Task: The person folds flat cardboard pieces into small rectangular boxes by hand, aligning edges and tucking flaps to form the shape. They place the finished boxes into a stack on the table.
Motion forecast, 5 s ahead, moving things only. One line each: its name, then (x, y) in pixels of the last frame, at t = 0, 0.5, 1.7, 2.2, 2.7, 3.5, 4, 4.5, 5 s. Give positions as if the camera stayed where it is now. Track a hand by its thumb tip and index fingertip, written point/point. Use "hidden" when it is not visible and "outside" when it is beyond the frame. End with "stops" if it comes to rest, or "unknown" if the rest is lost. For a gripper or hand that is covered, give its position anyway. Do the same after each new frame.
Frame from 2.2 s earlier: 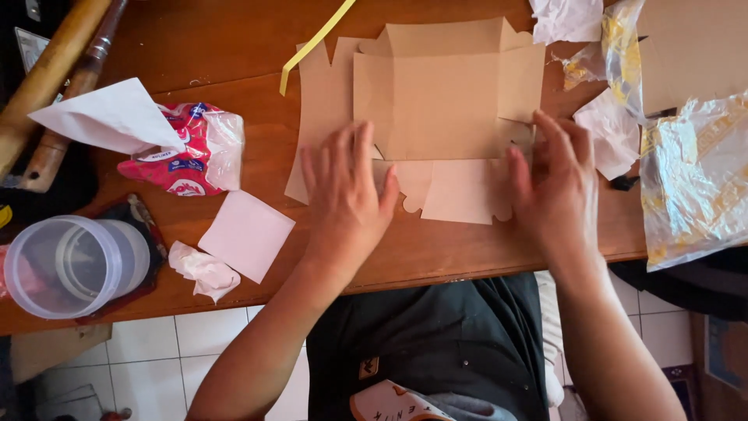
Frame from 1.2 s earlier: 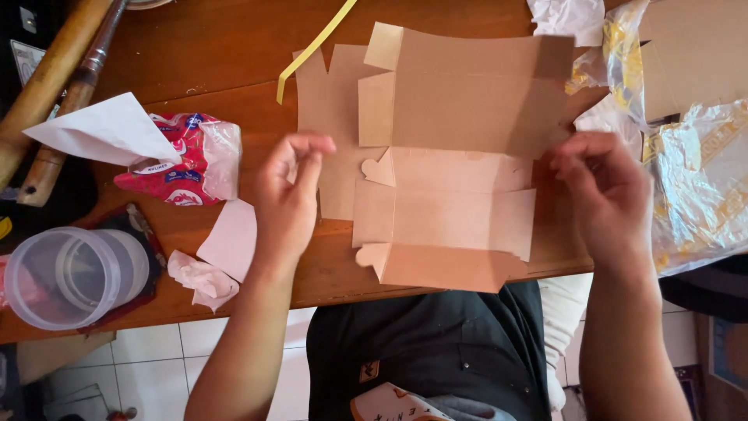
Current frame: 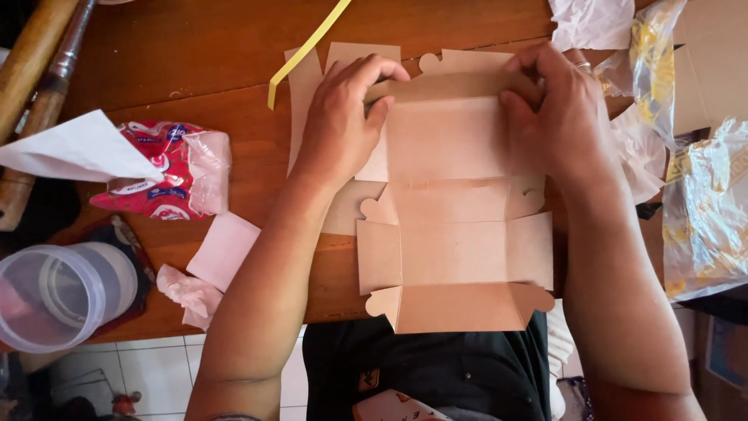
brown cardboard clamshell box blank: (451, 196) (448, 217) (447, 231) (447, 213) (461, 190) (447, 98) (422, 118) (400, 133) (412, 96)
left hand: (384, 103)/(402, 83) (408, 144)/(425, 118) (457, 149)/(450, 102) (399, 113)/(363, 99) (416, 103)/(410, 69) (544, 169)/(518, 140) (507, 141)/(509, 117) (509, 139)/(488, 142) (477, 117)/(480, 101)
right hand: (519, 103)/(515, 71) (500, 159)/(485, 114) (465, 154)/(456, 113) (505, 132)/(534, 77) (544, 75)/(548, 51) (566, 69)/(582, 76) (528, 103)/(538, 95) (498, 125)/(496, 82) (514, 106)/(532, 93)

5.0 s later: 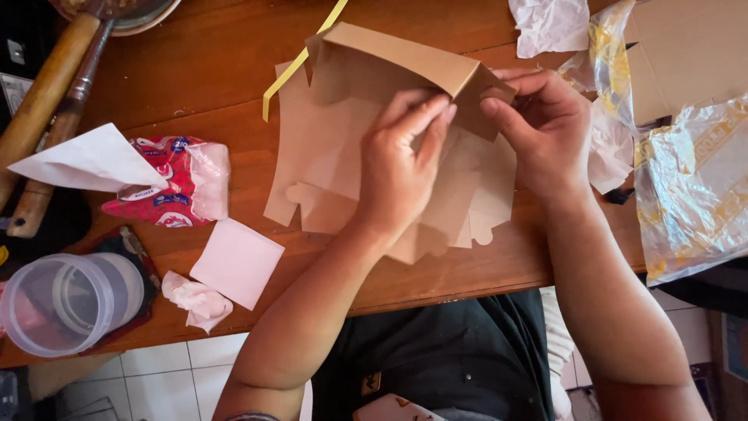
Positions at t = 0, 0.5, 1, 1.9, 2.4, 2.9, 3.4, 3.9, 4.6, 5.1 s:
brown cardboard clamshell box blank: (392, 99) (401, 99) (401, 98) (388, 116) (389, 121) (392, 119) (477, 116) (468, 131) (444, 135) (445, 140)
left hand: (449, 113)/(451, 99) (469, 121)/(466, 110) (475, 127)/(465, 124) (455, 129)/(452, 118) (461, 125)/(461, 108) (473, 130)/(465, 100) (499, 165)/(521, 137) (392, 101)/(392, 82) (396, 91)/(391, 67) (412, 99)/(408, 84)
right hand: (486, 105)/(501, 92) (494, 107)/(502, 99) (481, 113)/(490, 109) (476, 128)/(483, 115) (485, 109)/(482, 109) (479, 109)/(479, 114) (560, 76)/(564, 81) (545, 56)/(570, 21) (446, 87)/(453, 83) (448, 99)/(454, 97)

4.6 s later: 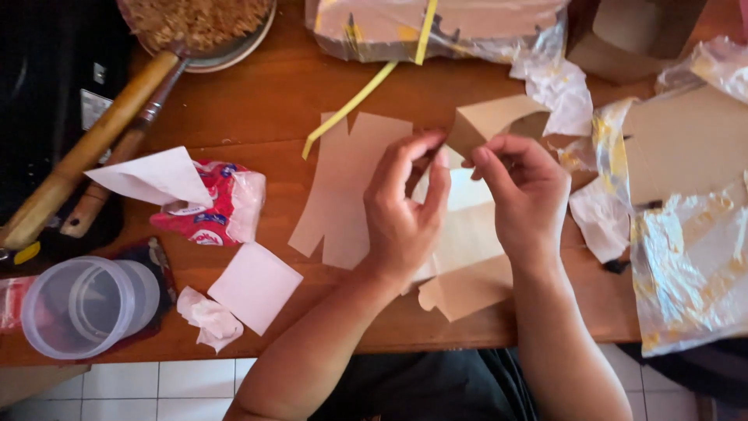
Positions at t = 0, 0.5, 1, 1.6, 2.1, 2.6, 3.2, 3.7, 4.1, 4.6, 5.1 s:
brown cardboard clamshell box blank: (473, 193) (472, 197) (471, 195) (466, 189) (469, 197) (468, 201) (451, 206) (490, 180) (453, 250) (464, 233) (442, 219)
left hand: (440, 153)/(438, 134) (451, 161)/(450, 149) (451, 166)/(446, 156) (453, 159)/(447, 152) (467, 168)/(461, 158) (469, 164)/(460, 136) (382, 147)/(384, 103) (449, 163)/(421, 95) (356, 269)/(412, 224) (401, 229)/(410, 198) (379, 274)/(386, 237)
right hand: (476, 152)/(482, 149) (474, 162)/(480, 160) (483, 164)/(488, 161) (486, 159)/(486, 155) (474, 158)/(482, 155) (473, 157)/(478, 159) (532, 205)/(528, 225) (530, 195)/(581, 166) (525, 290)/(510, 233) (511, 264)/(539, 212) (488, 290)/(484, 245)

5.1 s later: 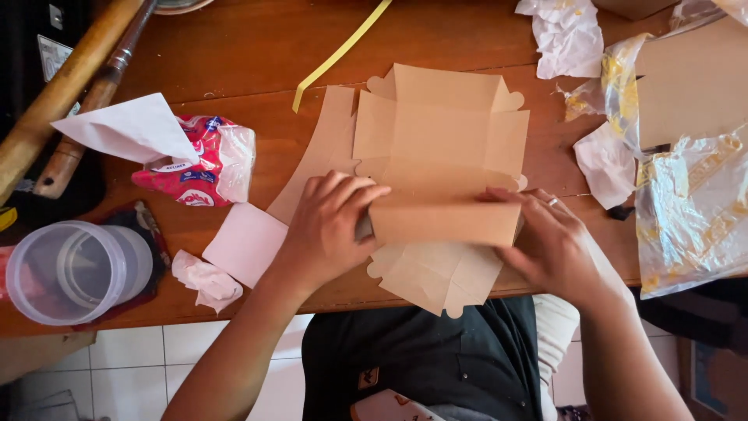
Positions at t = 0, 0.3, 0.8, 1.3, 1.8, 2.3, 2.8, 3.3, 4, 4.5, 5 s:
brown cardboard clamshell box blank: (444, 170) (445, 138) (447, 135) (482, 95) (507, 151) (455, 172) (448, 161) (443, 154) (465, 121) (462, 99) (452, 90)
left hand: (379, 230)/(386, 191) (397, 178)/(376, 181) (431, 191)/(426, 167) (433, 129)/(454, 104) (490, 176)/(476, 172) (441, 119)/(438, 51) (381, 133)/(364, 96) (389, 146)/(378, 135) (469, 199)/(465, 184) (426, 152)/(430, 153) (426, 152)/(426, 154)
right hand: (492, 241)/(488, 196) (488, 189)/(499, 179) (501, 168)/(512, 142) (502, 162)/(548, 121) (554, 174)/(553, 162) (505, 118)/(506, 109) (559, 126)/(571, 110) (492, 179)/(511, 160) (529, 159)/(517, 169) (489, 158)/(506, 140) (454, 150)/(439, 150)

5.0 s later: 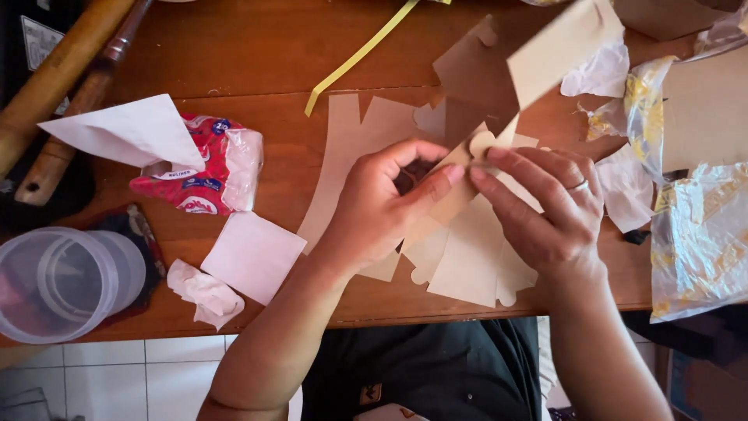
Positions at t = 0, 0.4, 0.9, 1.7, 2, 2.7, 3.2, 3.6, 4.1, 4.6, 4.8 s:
brown cardboard clamshell box blank: (491, 111) (482, 112) (467, 116) (489, 131) (485, 128) (457, 121) (430, 101) (404, 100) (412, 118) (412, 133) (414, 132)
left hand: (459, 175)/(456, 175) (452, 167)/(453, 174) (442, 166)/(446, 178) (457, 183)/(450, 190) (455, 184)/(452, 195) (447, 173)/(459, 162) (438, 160)/(442, 133) (420, 151)/(410, 115) (457, 176)/(461, 166) (454, 179)/(449, 139) (455, 179)/(465, 149)
right hand: (487, 173)/(472, 173) (497, 170)/(511, 138) (484, 190)/(457, 173) (489, 202)/(468, 198) (497, 205)/(465, 195) (492, 189)/(470, 178) (426, 234)/(450, 153) (474, 225)/(464, 184) (485, 198)/(505, 187) (487, 167)/(508, 172) (492, 174)/(528, 167)

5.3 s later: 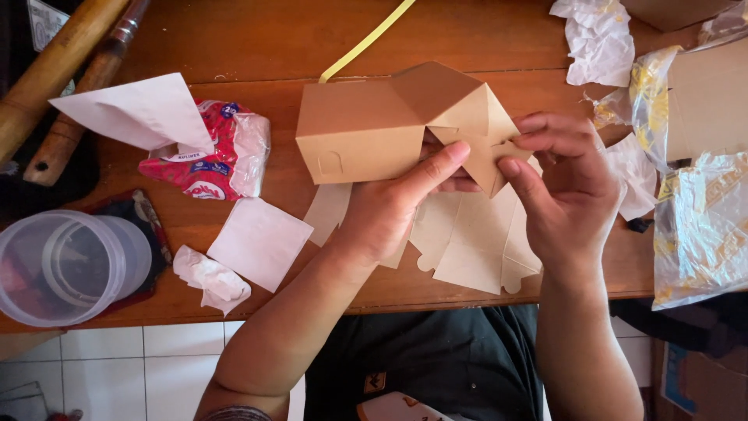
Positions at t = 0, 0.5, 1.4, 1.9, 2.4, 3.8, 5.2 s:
brown cardboard clamshell box blank: (423, 123) (429, 117) (446, 134) (441, 117) (461, 116) (457, 121) (451, 130)
left hand: (462, 146)/(469, 131) (453, 143)/(459, 131) (467, 236)/(478, 187) (455, 198)/(458, 203) (468, 176)/(469, 176) (491, 190)/(483, 184) (481, 185)/(485, 185)
right hand: (504, 159)/(524, 145) (485, 219)/(507, 131) (558, 120)/(547, 139) (514, 203)/(501, 192) (534, 191)/(554, 186) (530, 164)/(507, 184) (513, 180)/(503, 191)

